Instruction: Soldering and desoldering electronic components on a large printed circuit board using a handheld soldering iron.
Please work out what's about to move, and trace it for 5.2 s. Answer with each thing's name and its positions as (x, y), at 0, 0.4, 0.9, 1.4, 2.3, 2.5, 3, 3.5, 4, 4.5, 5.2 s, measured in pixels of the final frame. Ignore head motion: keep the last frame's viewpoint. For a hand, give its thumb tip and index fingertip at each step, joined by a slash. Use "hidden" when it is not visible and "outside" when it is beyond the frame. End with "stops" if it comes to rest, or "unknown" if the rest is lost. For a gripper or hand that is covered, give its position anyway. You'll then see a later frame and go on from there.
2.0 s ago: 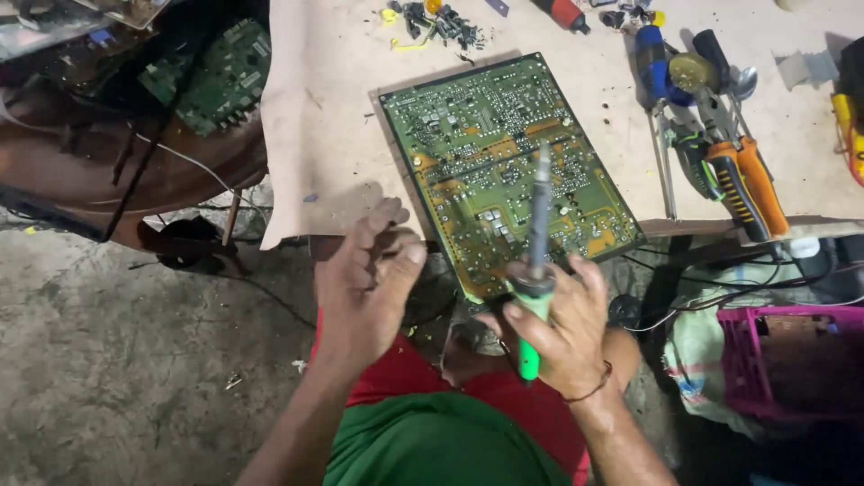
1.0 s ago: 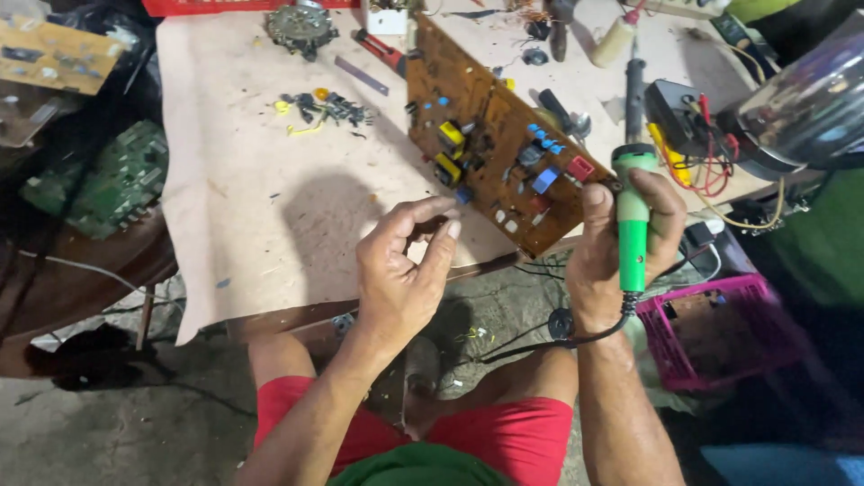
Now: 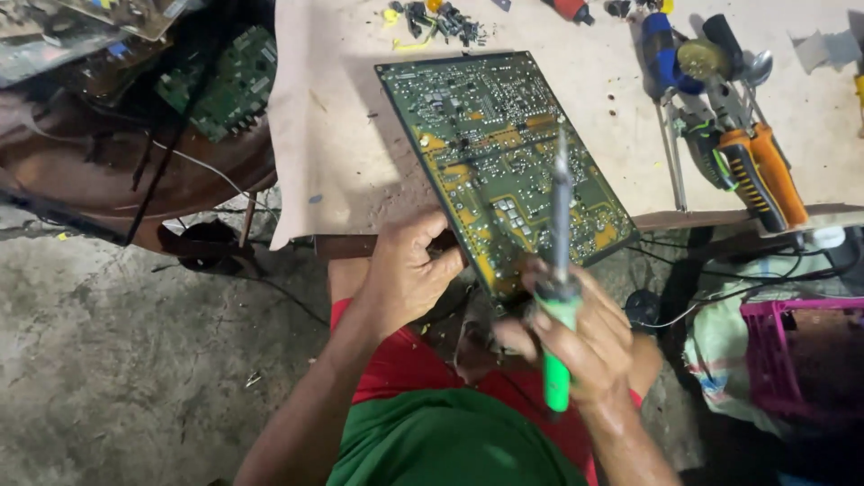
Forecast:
large green and brown circuit board: (505, 165) (498, 160) (498, 154) (494, 156) (493, 157) (492, 159) (494, 156) (490, 157) stops
green-handled soldering iron: (558, 286) (571, 366) (536, 337) (536, 340) (546, 331) (547, 332) (549, 335) (527, 345) (517, 346) (516, 349) (529, 343)
left hand: (489, 239)/(491, 222) (437, 247)/(440, 231) (429, 247)/(442, 225) (430, 248)/(436, 232) (432, 246)/(443, 224) (432, 247)/(439, 229) (429, 246)/(430, 233) (426, 249)/(434, 229) (425, 249)/(434, 226) (431, 246)/(437, 223) (433, 250)/(440, 224)
right hand: (507, 333)/(534, 318) (584, 410)/(589, 392) (539, 374)/(562, 360) (541, 378)/(565, 363) (564, 370)/(577, 344) (563, 366)/(578, 346) (563, 378)/(577, 348) (526, 385)/(549, 361) (525, 386)/(542, 374) (521, 391)/(541, 379) (545, 380)/(559, 358)

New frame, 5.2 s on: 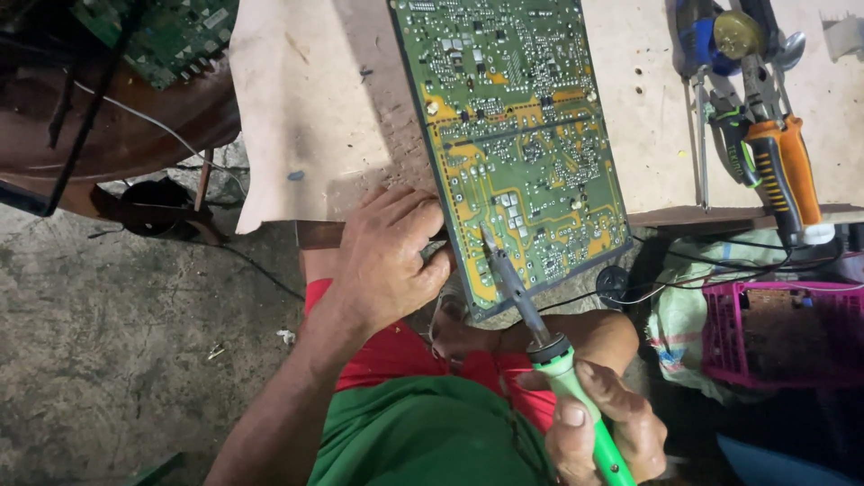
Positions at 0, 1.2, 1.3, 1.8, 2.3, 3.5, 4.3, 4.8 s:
green-handled soldering iron: (549, 351) (518, 358) (521, 358) (533, 365) (570, 341) (582, 321) (579, 327) (562, 342)
right hand: (569, 395)/(582, 368) (543, 400)/(509, 388) (556, 404)/(514, 391) (546, 418)/(534, 390) (580, 395)/(600, 360) (614, 367)/(620, 329) (603, 378)/(615, 341) (566, 392)/(590, 356)

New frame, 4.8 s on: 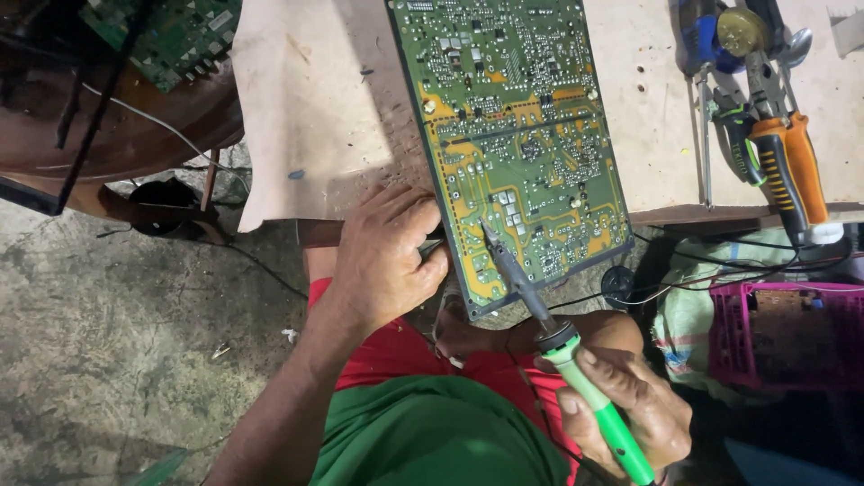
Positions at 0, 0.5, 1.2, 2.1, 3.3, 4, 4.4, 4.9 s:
green-handled soldering iron: (559, 340) (540, 348) (545, 354) (522, 358) (526, 357) (525, 359) (525, 354) (523, 351)
right hand: (563, 391)/(588, 355) (530, 398)/(552, 366) (545, 402)/(569, 375) (523, 406)/(540, 386) (526, 403)/(541, 390) (528, 410)/(546, 395) (529, 404)/(542, 391) (527, 399)/(543, 383)

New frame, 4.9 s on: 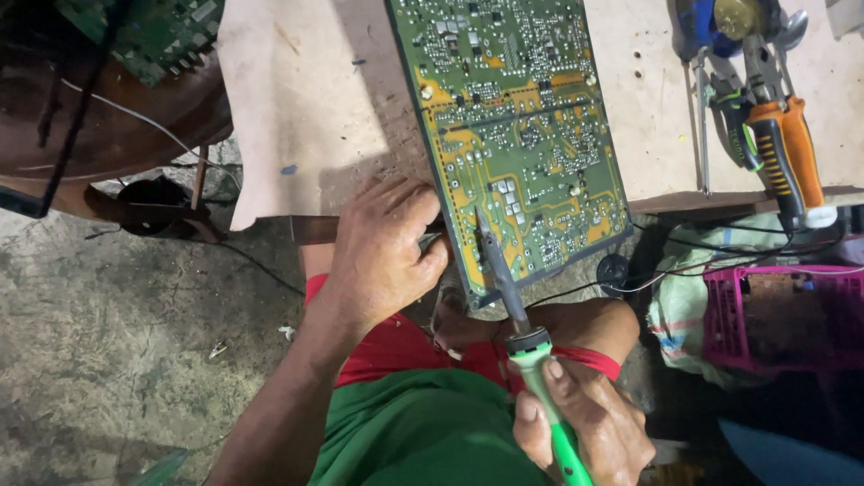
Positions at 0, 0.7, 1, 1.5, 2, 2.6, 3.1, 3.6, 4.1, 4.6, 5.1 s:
large green and brown circuit board: (509, 124) (513, 123) (515, 125) (516, 122) (524, 129) (532, 157) (510, 157) stops
green-handled soldering iron: (528, 343) (540, 342) (538, 344) (541, 344) (558, 342) (565, 362) (558, 372) (562, 371) (566, 373) (569, 371) (581, 360)
left hand: (438, 228)/(444, 209) (442, 228)/(448, 203) (440, 229)/(447, 206) (441, 229)/(443, 211) (451, 230)/(457, 231) (459, 192)/(464, 225) (447, 206)/(456, 227) (446, 212)/(457, 236) stops
right hand: (533, 390)/(549, 374) (554, 392)/(577, 365) (550, 392)/(570, 368) (556, 394)/(571, 368) (572, 393)/(598, 365) (576, 407)/(594, 380) (569, 416)/(584, 398) (582, 425)/(589, 388) (586, 425)/(593, 385) (591, 426)/(598, 387) (618, 408)/(616, 370)

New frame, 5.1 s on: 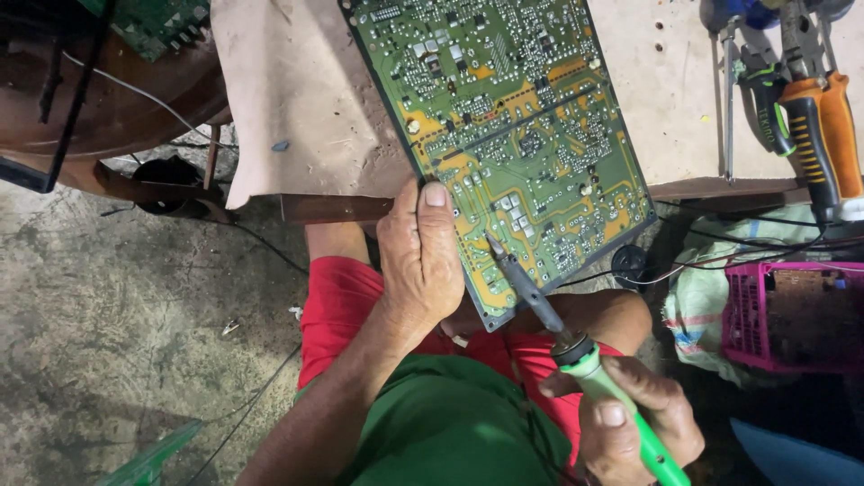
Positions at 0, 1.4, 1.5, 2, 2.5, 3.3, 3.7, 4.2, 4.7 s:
large green and brown circuit board: (499, 132) (443, 92) (429, 79) (432, 92) (491, 113) (488, 110) (491, 110) (487, 113) (485, 115)
green-handled soldering iron: (575, 352) (579, 371) (560, 365) (544, 363) (542, 353) (557, 329) (562, 347) (539, 352) (535, 355)
left hand: (432, 191)/(447, 219) (412, 216)/(425, 217) (415, 215)/(419, 182) (394, 186)/(412, 164) (407, 163)/(423, 201) (408, 161)/(424, 195) (410, 160)/(429, 193) (407, 163)/(423, 200) (403, 166)/(426, 197)
right hand: (609, 404)/(612, 364) (604, 409)/(593, 389) (565, 420)/(585, 383) (557, 413)/(576, 381) (556, 404)/(580, 370) (574, 369)/(602, 358) (591, 368)/(544, 365) (553, 400)/(573, 372) (547, 405)/(568, 372)

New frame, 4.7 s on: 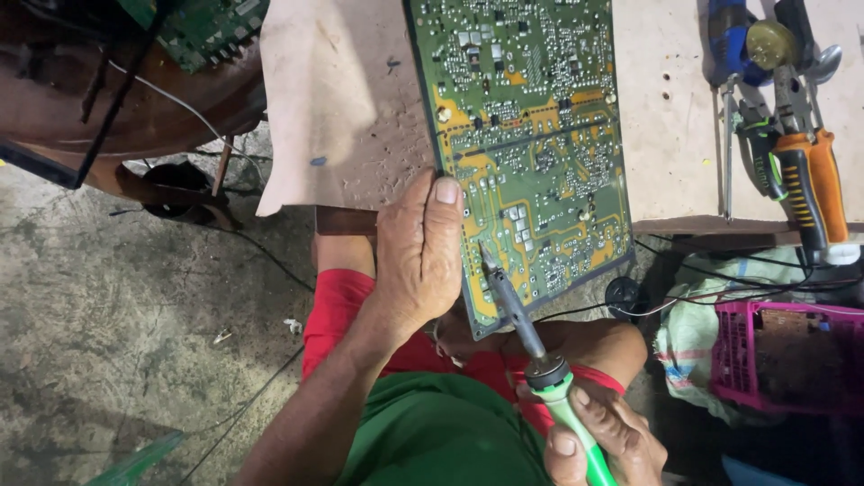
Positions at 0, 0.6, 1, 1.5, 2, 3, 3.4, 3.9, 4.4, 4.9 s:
left hand: (444, 186)/(458, 216) (444, 186)/(456, 215) (445, 187)/(456, 217) (446, 186)/(454, 218) (445, 186)/(453, 218) (448, 191)/(458, 222) (456, 194)/(458, 224) (476, 193)/(457, 225) (472, 192)/(485, 199) (473, 195)/(463, 224)
right hand: (558, 422)/(578, 391) (564, 420)/(580, 387) (561, 422)/(581, 388) (565, 424)/(580, 386) (571, 423)/(583, 390) (563, 442)/(573, 408) (558, 434)/(575, 402) (562, 432)/(578, 403) (553, 417)/(568, 395) (553, 423)/(569, 401)

